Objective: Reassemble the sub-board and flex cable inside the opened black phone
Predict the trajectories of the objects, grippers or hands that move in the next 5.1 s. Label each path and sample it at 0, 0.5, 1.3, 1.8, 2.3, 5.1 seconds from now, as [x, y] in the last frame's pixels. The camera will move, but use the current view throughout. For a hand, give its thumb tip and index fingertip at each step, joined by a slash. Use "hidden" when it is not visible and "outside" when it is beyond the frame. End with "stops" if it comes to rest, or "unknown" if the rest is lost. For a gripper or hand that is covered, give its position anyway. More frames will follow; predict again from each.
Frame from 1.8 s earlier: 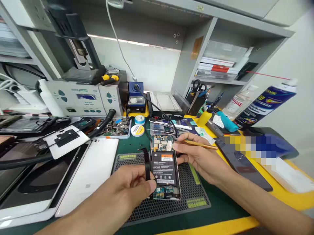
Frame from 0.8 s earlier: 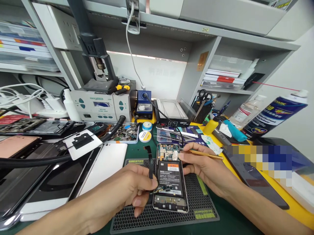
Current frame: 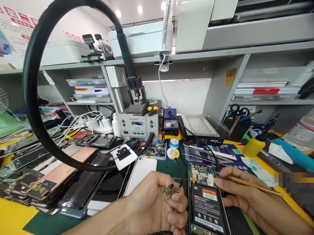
sub-board with black flex cable: [171, 192] [168, 186] [190, 195] [191, 194] [192, 196] hidden
left hand: [175, 188]/[171, 198] [173, 185]/[169, 195] [185, 188]/[183, 201] [185, 191]/[185, 201] [178, 191]/[184, 202] unknown
right hand: [215, 178]/[219, 178] [216, 179]/[217, 177] [213, 177]/[222, 179] [213, 177]/[221, 179] [214, 178]/[223, 180] [217, 177]/[225, 179]

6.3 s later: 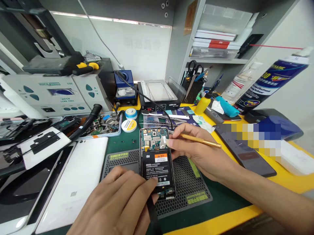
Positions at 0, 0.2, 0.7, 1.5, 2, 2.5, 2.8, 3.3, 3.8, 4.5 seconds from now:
opened black phone: [156, 163] [157, 163] [157, 163] [157, 162] [157, 162] [157, 162] [157, 161] [158, 163] [157, 162] [134, 158]
sub-board with black flex cable: [160, 194] [160, 194] [165, 193] [168, 192] [169, 192] [170, 191] [170, 191] [164, 193] [155, 193] [131, 191]
gold-handled craft knife: [200, 140] [200, 141] [200, 141] [199, 141] [198, 141] [198, 141] [198, 141] [198, 140] [197, 137] [180, 122]
left hand: [146, 190]/[157, 184] [147, 191]/[157, 190] [151, 201]/[163, 195] [164, 217]/[163, 195] [159, 207]/[164, 196] [157, 193]/[163, 191] [159, 195]/[164, 194] [150, 192]/[164, 188] [120, 194]/[138, 172] [127, 154]/[150, 150]
right hand: [165, 142]/[175, 139] [165, 141]/[175, 139] [165, 142]/[175, 140] [164, 144]/[174, 139] [163, 143]/[173, 139] [163, 143]/[174, 139] [163, 144]/[174, 139] [163, 144]/[174, 139] [165, 141]/[174, 138] [146, 122]/[144, 120]

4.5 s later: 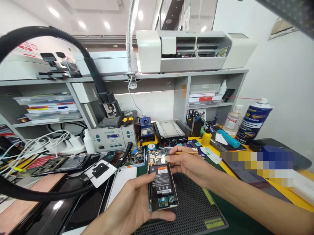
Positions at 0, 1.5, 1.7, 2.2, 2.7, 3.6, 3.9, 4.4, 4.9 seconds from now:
opened black phone: [161, 178] [146, 169] [145, 168] [143, 166] [144, 165] [145, 166] [145, 166] [146, 164] [147, 163]
sub-board with black flex cable: [162, 202] [149, 190] [149, 189] [148, 187] [148, 186] [149, 188] [148, 188] [149, 185] [151, 184]
gold-handled craft knife: [187, 153] [191, 170] [189, 170] [179, 175] [178, 176] [181, 176] [180, 176] [181, 173] [182, 173]
left hand: [159, 173]/[170, 172] [151, 166]/[156, 162] [151, 166]/[156, 161] [148, 163]/[152, 159] [149, 164]/[154, 159] [148, 165]/[155, 161] [148, 164]/[154, 161] [139, 186]/[151, 163] [156, 180]/[157, 166]
right hand: [166, 153]/[164, 152] [164, 166]/[170, 166] [165, 164]/[169, 166] [156, 182]/[161, 181] [155, 181]/[161, 182] [156, 182]/[163, 182] [155, 179]/[162, 181] [158, 178]/[162, 179] [158, 179]/[161, 178]

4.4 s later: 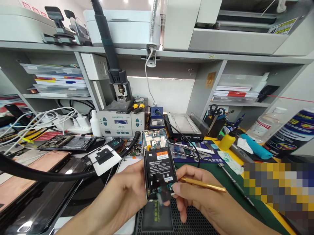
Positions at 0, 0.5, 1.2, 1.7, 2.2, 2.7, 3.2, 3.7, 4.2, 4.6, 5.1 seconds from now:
sub-board with black flex cable: [161, 192] [163, 191] [165, 191] [167, 192] [168, 193] stops
gold-handled craft knife: [204, 185] [206, 185] [208, 191] [205, 191] [205, 194] [205, 188] [205, 189] [200, 183] [201, 187] [199, 183] [198, 181]
left hand: [150, 193]/[167, 165] [171, 189]/[171, 168] [176, 187]/[168, 169] [175, 187]/[168, 172] [178, 193]/[170, 178] [178, 190]/[173, 187] [179, 191]/[172, 198] [175, 188]/[170, 199] [176, 193]/[173, 200] [175, 190]/[171, 202] [173, 192]/[172, 201]
right hand: [171, 184]/[175, 186] [173, 186]/[175, 184] [172, 184]/[172, 188] [169, 194]/[170, 191] [170, 196]/[171, 191] [173, 195]/[175, 190] [171, 191]/[172, 189] [171, 187]/[168, 189] [170, 192]/[164, 188] [170, 187]/[167, 188] [171, 188]/[173, 191]

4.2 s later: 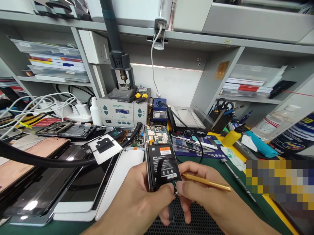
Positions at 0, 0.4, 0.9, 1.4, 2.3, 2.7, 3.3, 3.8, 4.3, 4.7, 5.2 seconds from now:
opened black phone: [162, 160] [161, 159] [162, 160] [162, 161] [166, 161] [165, 160] [169, 164] [169, 162] [168, 158] stops
sub-board with black flex cable: [174, 187] [174, 185] [173, 186] [173, 185] [169, 188] [168, 187] [169, 194] [169, 193] [171, 189] [173, 192] [171, 193]
gold-handled craft knife: [207, 181] [207, 178] [205, 175] [205, 176] [211, 177] [210, 176] [211, 180] [210, 181] [213, 177] [215, 185] [214, 181]
left hand: [181, 186]/[177, 193] [180, 183]/[176, 195] [178, 186]/[177, 195] [178, 186]/[176, 193] [175, 192]/[182, 199] [174, 189]/[186, 176] [182, 226]/[197, 174] [179, 222]/[192, 184] [178, 200]/[186, 170] [183, 206]/[185, 174] [182, 206]/[190, 178]
right hand: [173, 185]/[167, 180] [174, 180]/[171, 181] [175, 181]/[177, 184] [175, 180]/[176, 181] [177, 182]/[174, 183] [180, 184]/[174, 177] [178, 191]/[178, 181] [173, 191]/[174, 183] [181, 188]/[174, 179] [177, 194]/[179, 185] [179, 193]/[176, 185]

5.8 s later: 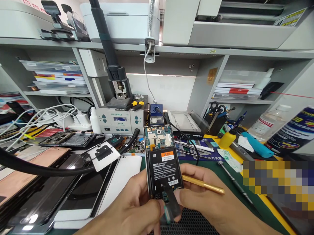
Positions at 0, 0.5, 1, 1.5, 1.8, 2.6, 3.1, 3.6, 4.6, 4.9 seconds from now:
left hand: [174, 206]/[179, 183] [181, 199]/[175, 203] [174, 194]/[173, 196] [172, 204]/[166, 204] [177, 204]/[172, 205] [172, 203]/[173, 200] [174, 198]/[174, 204] [175, 204]/[169, 196] [186, 209]/[180, 191] [185, 206]/[170, 197]
right hand: [172, 197]/[171, 189] [172, 200]/[166, 192] [171, 194]/[160, 185] [171, 191]/[163, 178] [167, 194]/[158, 182] [166, 198]/[158, 186] [172, 200]/[160, 176] [173, 198]/[166, 186] [167, 193]/[158, 182] [170, 195]/[163, 184]

